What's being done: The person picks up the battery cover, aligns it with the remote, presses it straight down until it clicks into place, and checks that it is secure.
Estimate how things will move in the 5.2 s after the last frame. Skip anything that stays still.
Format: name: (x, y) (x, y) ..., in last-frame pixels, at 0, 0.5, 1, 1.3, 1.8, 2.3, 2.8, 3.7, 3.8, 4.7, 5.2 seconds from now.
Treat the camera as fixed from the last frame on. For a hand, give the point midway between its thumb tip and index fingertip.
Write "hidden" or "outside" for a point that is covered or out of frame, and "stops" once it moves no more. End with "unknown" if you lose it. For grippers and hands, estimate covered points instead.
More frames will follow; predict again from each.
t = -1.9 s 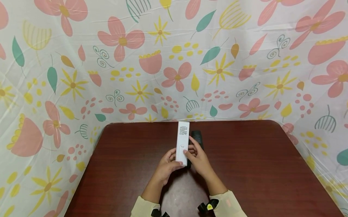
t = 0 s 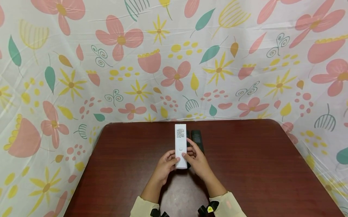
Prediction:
white remote control: (181, 146) (181, 146) (181, 146) (181, 146) (180, 146) (178, 145) (175, 144) (172, 145) stops
left hand: (185, 155) (185, 155) (185, 155) (185, 155) (184, 154) (182, 153) (179, 151) (176, 151) stops
right hand: (190, 146) (190, 146) (190, 146) (190, 146) (189, 146) (189, 148) (186, 151) (182, 156) (182, 156) (179, 159) (178, 160)

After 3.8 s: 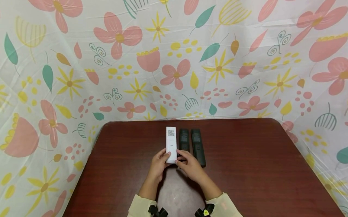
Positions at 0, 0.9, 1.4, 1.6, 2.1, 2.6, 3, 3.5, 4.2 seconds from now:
right hand: (181, 155) (178, 158) (178, 160) (178, 161) stops

